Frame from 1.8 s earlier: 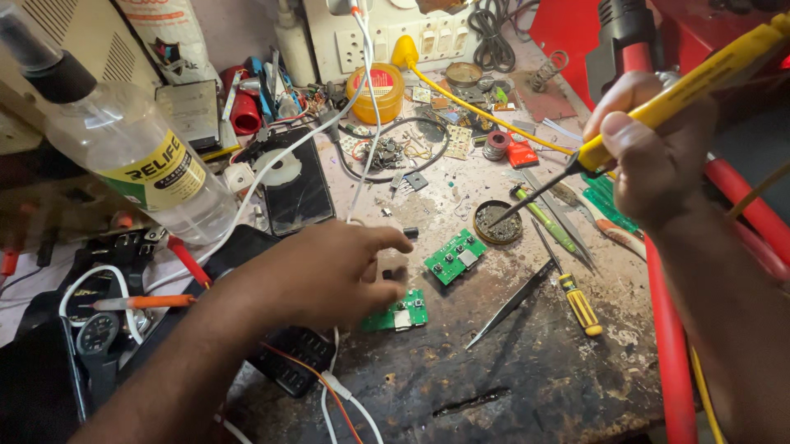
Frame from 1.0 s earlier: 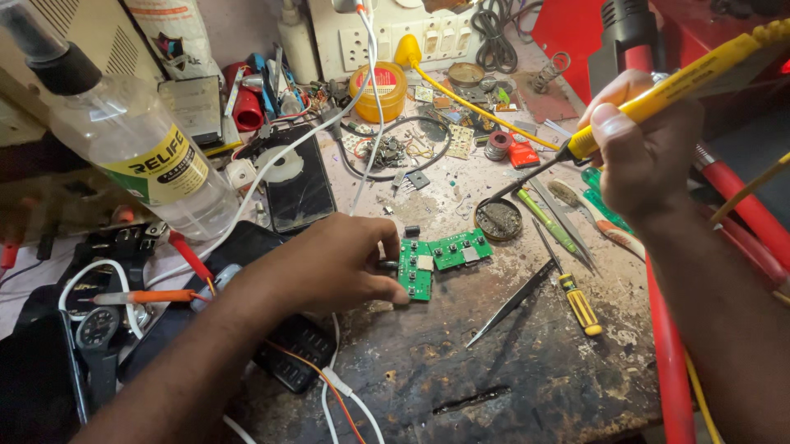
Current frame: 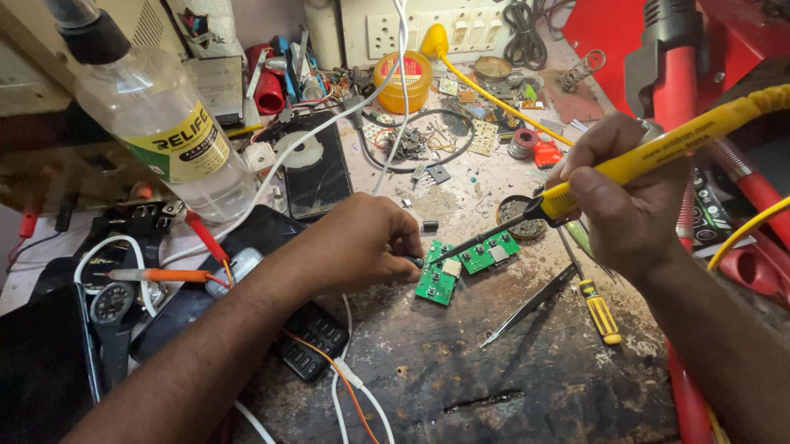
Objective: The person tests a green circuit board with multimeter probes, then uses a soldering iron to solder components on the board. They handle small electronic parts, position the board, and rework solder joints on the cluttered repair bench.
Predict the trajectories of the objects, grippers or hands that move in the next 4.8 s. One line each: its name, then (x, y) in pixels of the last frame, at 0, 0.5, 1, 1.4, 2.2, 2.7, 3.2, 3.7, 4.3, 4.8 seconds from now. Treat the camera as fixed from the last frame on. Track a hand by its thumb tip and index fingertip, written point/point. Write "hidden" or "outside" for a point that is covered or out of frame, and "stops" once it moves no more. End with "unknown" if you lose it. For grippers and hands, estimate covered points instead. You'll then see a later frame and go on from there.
yellow soldering iron: (621, 169) (612, 167) (607, 163) (608, 158) (600, 146) (605, 142) outside outside (626, 59) (626, 59)
green circuit board: (438, 274) (439, 271) (438, 269) (439, 267) (438, 266) (494, 247) stops
small black capacitor: (417, 263) (417, 261) (416, 262) (416, 261) (415, 259) (413, 259) (430, 215) (422, 201) (417, 174) (411, 172)
left hand: (412, 277)/(411, 259) (413, 276)/(410, 259) (414, 277)/(407, 258) (415, 277)/(406, 257) (415, 276)/(406, 256) (416, 274)/(405, 252) (436, 232)/(423, 218) (431, 214)/(421, 198) (416, 187)/(420, 173) (407, 176)/(428, 166)
right hand: (581, 174)/(581, 180) (569, 167)/(574, 186) (563, 164)/(567, 180) (568, 159)/(572, 180) (562, 145)/(560, 163) (571, 141)/(573, 160) outside/(780, 46) outside/(730, 2) (476, 217)/(475, 197) (458, 265)/(459, 245)

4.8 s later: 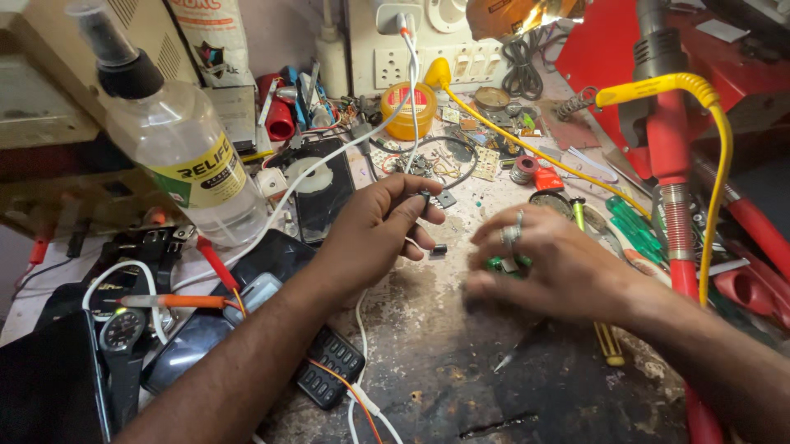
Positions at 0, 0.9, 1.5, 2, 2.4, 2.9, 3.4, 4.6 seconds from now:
small black capacitor: (423, 197) (445, 200) (453, 207) (459, 215) (456, 210) (460, 212) (463, 217) (450, 208)
small black capacitor: (438, 249) (483, 190) (476, 211) (474, 218) (471, 219) (472, 218) (475, 221) (464, 212)
left hand: (421, 202)/(439, 191) (456, 211)/(454, 195) (462, 220)/(456, 201) (464, 228)/(465, 209) (463, 227)/(464, 204) (465, 228)/(464, 208) (466, 231)/(473, 216) (455, 221)/(457, 203)
right hand: (473, 290)/(472, 269) (503, 188)/(487, 176) (484, 229)/(492, 210) (483, 238)/(490, 217) (487, 234)/(483, 211) (486, 235)/(481, 210) (479, 242)/(483, 214) (478, 219)/(472, 211)

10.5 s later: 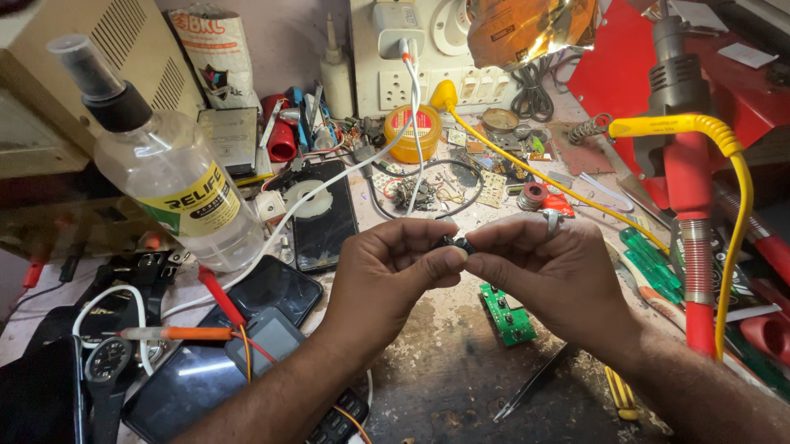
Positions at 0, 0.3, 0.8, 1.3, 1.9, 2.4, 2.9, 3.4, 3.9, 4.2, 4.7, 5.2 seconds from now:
yellow soldering iron: (642, 126) (642, 126) (642, 126) (642, 126) (642, 126) (642, 126) (642, 126) (642, 126) (645, 127) (642, 126) (694, 173) (765, 170)
right hand: (480, 264)/(474, 244) (480, 264)/(476, 247) (478, 267)/(476, 248) (477, 265)/(473, 247) (476, 266)/(473, 248) (479, 270)/(475, 248) (480, 269)/(477, 251) (544, 205)/(548, 184) (612, 149)/(656, 142) (604, 130)/(623, 105) (664, 166)/(665, 173) (744, 165)/(738, 173)

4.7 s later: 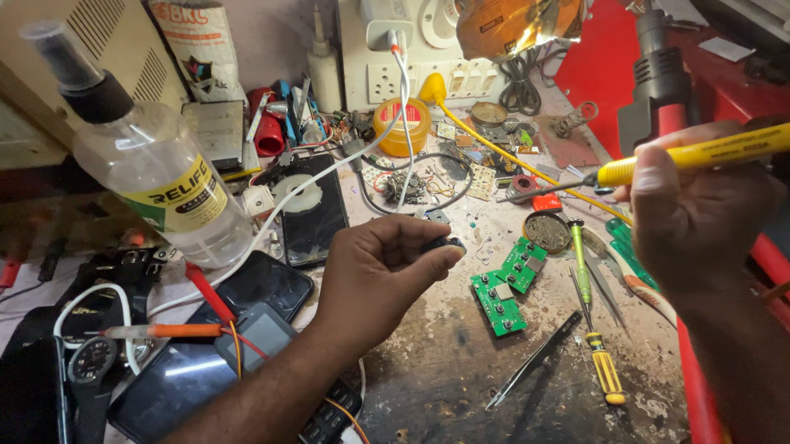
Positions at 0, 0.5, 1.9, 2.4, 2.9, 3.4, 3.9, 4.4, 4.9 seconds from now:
yellow soldering iron: (679, 159) (745, 156) (717, 150) (763, 140) (721, 145) (766, 237) (730, 259) (719, 253) (716, 226)
small black capacitor: (437, 243) (436, 245) (433, 245) (434, 246) (435, 248) (442, 249) (442, 255) stops
small black capacitor: (454, 243) (453, 245) (450, 245) (451, 245) (452, 248) (458, 250) (459, 256) stops
left hand: (453, 256)/(446, 238) (450, 258)/(443, 238) (447, 259)/(440, 240) (448, 259)/(442, 239) (449, 262)/(443, 243) (458, 262)/(452, 245) (461, 266)/(454, 247) stops
right hand: (650, 153)/(651, 161) (725, 152)/(719, 161) (702, 145)/(692, 160) (744, 129)/(721, 137) (710, 137)/(692, 154) (759, 216)/(732, 223) (775, 244)/(737, 245) (777, 236)/(738, 234) (774, 211)/(730, 208)

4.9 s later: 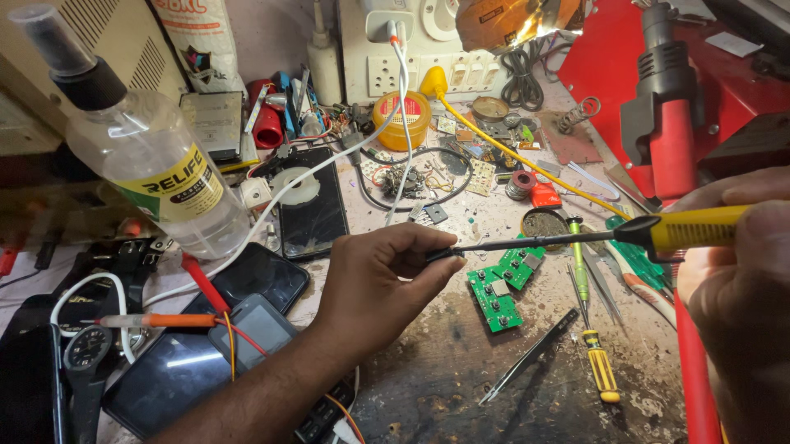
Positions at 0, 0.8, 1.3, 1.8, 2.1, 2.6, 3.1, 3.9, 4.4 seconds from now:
right hand: (776, 211)/(731, 207) outside/(736, 211) (776, 202)/(718, 225) (767, 209)/(716, 231) (772, 207)/(722, 227) (772, 211)/(711, 237) (761, 206)/(714, 221) (753, 200)/(709, 224) (724, 217)/(725, 207)

